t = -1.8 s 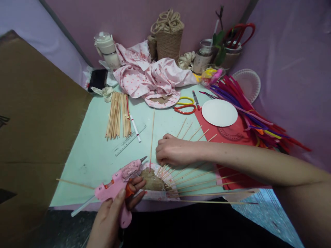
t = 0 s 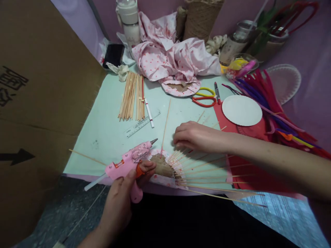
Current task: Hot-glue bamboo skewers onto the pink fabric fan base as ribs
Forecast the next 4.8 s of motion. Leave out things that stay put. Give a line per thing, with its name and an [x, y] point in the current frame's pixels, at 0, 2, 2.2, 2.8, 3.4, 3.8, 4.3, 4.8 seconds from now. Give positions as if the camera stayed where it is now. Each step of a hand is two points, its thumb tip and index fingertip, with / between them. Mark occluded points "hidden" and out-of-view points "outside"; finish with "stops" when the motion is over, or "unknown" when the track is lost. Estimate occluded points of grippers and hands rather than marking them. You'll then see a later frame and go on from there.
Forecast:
right hand: [176, 145]/[176, 148] [175, 148]/[179, 148] [176, 147]/[178, 148] [175, 148]/[179, 148] [175, 148]/[179, 148] [176, 147]/[179, 147] [179, 136]/[179, 140] [231, 61]/[224, 67]

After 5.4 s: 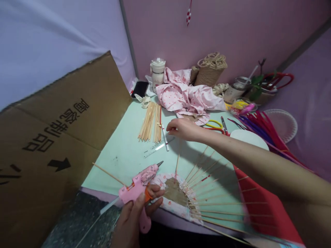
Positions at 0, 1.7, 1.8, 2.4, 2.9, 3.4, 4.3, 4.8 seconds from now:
pink hot glue gun: [138, 187] [140, 186] [140, 186] [140, 183] [154, 180] [162, 188] stops
bamboo skewer: hidden [191, 103] [190, 103] [188, 118] [219, 136] [223, 153] [202, 158] [199, 157]
left hand: [145, 188]/[156, 191] [151, 186]/[157, 187] [151, 186]/[156, 187] [150, 186]/[158, 190] [163, 189]/[158, 208] [168, 199]/[155, 221] [167, 196]/[150, 220] [166, 198]/[149, 218]
right hand: [170, 132]/[168, 132] [198, 87]/[198, 82] [197, 86]/[197, 81] [190, 107]/[199, 112] [231, 130]/[229, 135] [227, 152]/[223, 156] [204, 154]/[202, 159] [201, 153]/[199, 157]

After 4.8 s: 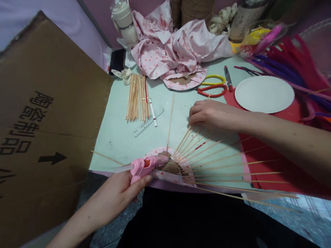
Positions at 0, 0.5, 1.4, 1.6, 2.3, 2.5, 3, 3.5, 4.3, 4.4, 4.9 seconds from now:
pink hot glue gun: [146, 165] [146, 164] [149, 158] [147, 159] [146, 162] [146, 162] [143, 164] [149, 162] [136, 155] [133, 155] [137, 156]
left hand: [150, 173]/[136, 191] [150, 173]/[136, 190] [154, 166]/[140, 183] [151, 168]/[139, 186] [150, 171]/[140, 187] [150, 171]/[141, 187] [147, 173]/[143, 190] [154, 169]/[158, 161] [143, 158]/[151, 162] stops
right hand: [192, 121]/[192, 127] [187, 125]/[186, 131] [187, 127]/[185, 131] [185, 128]/[185, 132] [186, 128]/[189, 132] [187, 128]/[192, 132] [185, 129]/[186, 134] [185, 130]/[185, 135] [178, 143]/[182, 141] stops

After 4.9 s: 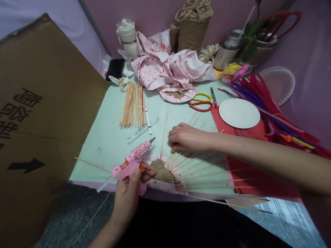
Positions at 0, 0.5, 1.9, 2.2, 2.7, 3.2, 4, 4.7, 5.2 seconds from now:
left hand: [138, 165]/[145, 167] [141, 166]/[148, 168] [141, 167]/[148, 169] [138, 168]/[147, 170] [140, 167]/[147, 169] [141, 167]/[149, 170] [142, 169]/[151, 172] stops
right hand: [172, 152]/[176, 149] [173, 152]/[176, 148] [172, 147]/[174, 148] [174, 144]/[175, 146] [171, 151]/[173, 153] [172, 150]/[174, 152] [172, 150]/[172, 154] [170, 152]/[171, 154] [169, 153]/[171, 155]

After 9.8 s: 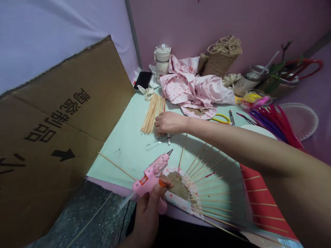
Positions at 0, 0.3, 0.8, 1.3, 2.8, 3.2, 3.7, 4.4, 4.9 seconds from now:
pink hot glue gun: [151, 178] [151, 177] [150, 178] [150, 178] [152, 178] [148, 173] [155, 172] [159, 176] [159, 180]
bamboo skewer: hidden hidden [163, 119] [239, 106] [216, 123] [220, 138] [213, 145] [224, 132] [206, 147]
left hand: [158, 181]/[169, 185] [158, 181]/[169, 185] [158, 181]/[168, 183] [159, 181]/[167, 183] [162, 180]/[168, 183] [159, 178]/[163, 181] [164, 182]/[164, 191] [165, 188]/[151, 212] [165, 192]/[149, 215]
right hand: [159, 129]/[162, 131] [158, 130]/[160, 132] [161, 125]/[162, 129] [239, 91]/[247, 97] [221, 134]/[218, 126] [223, 139]/[221, 141] [215, 144]/[210, 147] [225, 133]/[219, 136] [207, 145]/[202, 148]

